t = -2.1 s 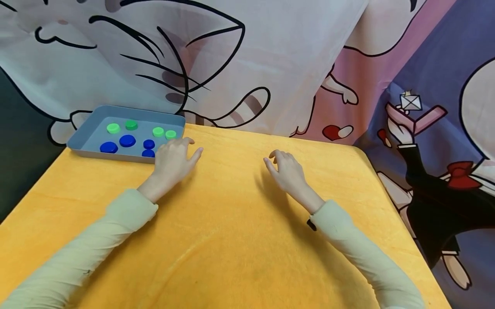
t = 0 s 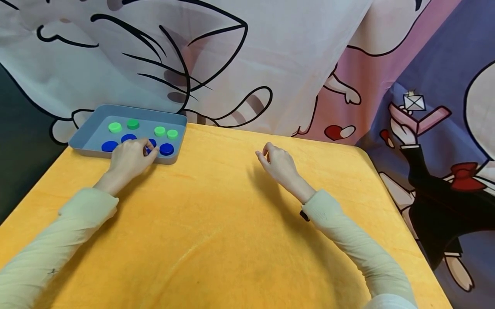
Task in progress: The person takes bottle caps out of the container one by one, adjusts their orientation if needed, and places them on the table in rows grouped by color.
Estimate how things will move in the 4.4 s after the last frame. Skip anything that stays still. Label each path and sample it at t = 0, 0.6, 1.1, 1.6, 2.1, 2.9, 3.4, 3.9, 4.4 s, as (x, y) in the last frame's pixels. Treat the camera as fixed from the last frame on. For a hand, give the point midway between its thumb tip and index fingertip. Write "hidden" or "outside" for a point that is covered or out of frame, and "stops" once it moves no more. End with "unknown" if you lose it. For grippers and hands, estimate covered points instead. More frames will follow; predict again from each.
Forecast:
gray-blue plastic tray: (129, 134) (129, 134) (129, 134) (130, 134) (129, 134) (136, 135) (142, 136) (153, 140) (163, 141)
left hand: (150, 149) (149, 153) (153, 158) (152, 160) (153, 161) (161, 162) (167, 163) (177, 167) (188, 169)

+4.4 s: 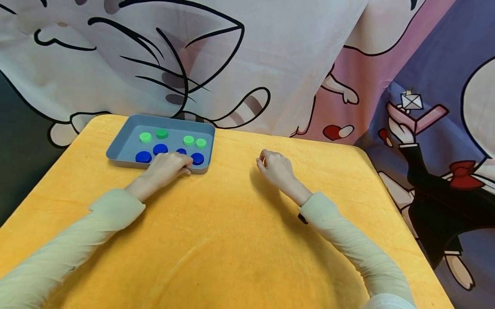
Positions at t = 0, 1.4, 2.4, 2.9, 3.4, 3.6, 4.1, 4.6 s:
gray-blue plastic tray: (162, 143) (189, 148) (205, 151) (209, 152) (210, 153) (212, 153) (215, 154) (223, 157)
left hand: (187, 171) (214, 176) (230, 180) (236, 181) (239, 179) (237, 179) (229, 173) (220, 168)

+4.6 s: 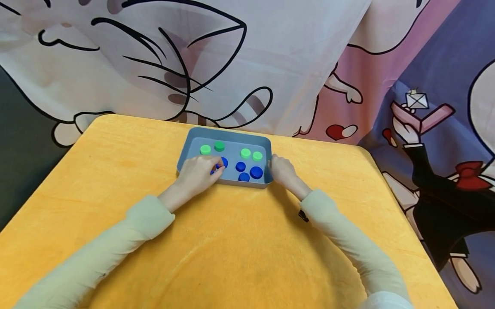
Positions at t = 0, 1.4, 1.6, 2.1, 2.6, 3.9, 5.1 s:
gray-blue plastic tray: (225, 157) (242, 167) (243, 169) stops
left hand: (222, 168) (205, 168) (204, 169) (204, 169) (209, 166) (223, 159) (228, 162)
right hand: (271, 163) (287, 174) (288, 176) (290, 179) stops

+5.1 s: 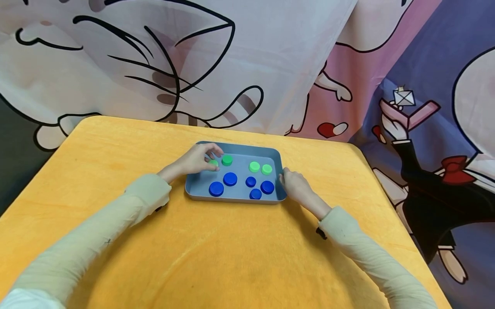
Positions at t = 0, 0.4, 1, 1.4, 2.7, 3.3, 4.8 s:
light green bottle cap: (213, 164) (213, 164) (213, 163) (214, 164) (217, 164) (217, 168) (208, 213)
left hand: (220, 162) (219, 163) (218, 163) (217, 164) (220, 166) (220, 170) (210, 217)

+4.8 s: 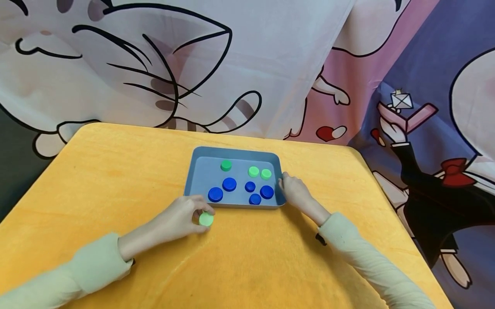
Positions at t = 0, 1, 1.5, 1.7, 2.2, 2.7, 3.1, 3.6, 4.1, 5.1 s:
light green bottle cap: (207, 220) (201, 230) stops
left hand: (209, 223) (205, 235) (204, 235) (204, 235) (208, 232) (208, 225) (211, 220) (218, 212) (224, 203) (219, 190)

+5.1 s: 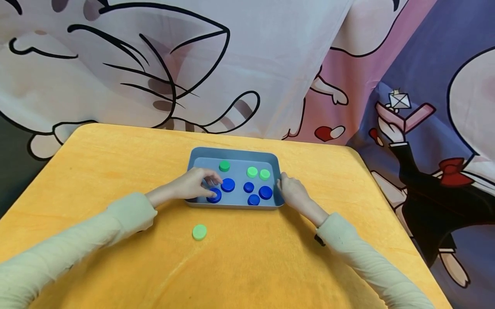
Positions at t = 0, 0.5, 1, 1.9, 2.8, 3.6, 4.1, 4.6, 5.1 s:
large blue bottle cap: (214, 195) (214, 195) (214, 195) (214, 195) (214, 189) (212, 198) (206, 217) (200, 232) (197, 250)
left hand: (217, 191) (217, 194) (216, 197) (215, 198) (217, 192) (216, 203) (210, 221) (203, 238) (200, 256)

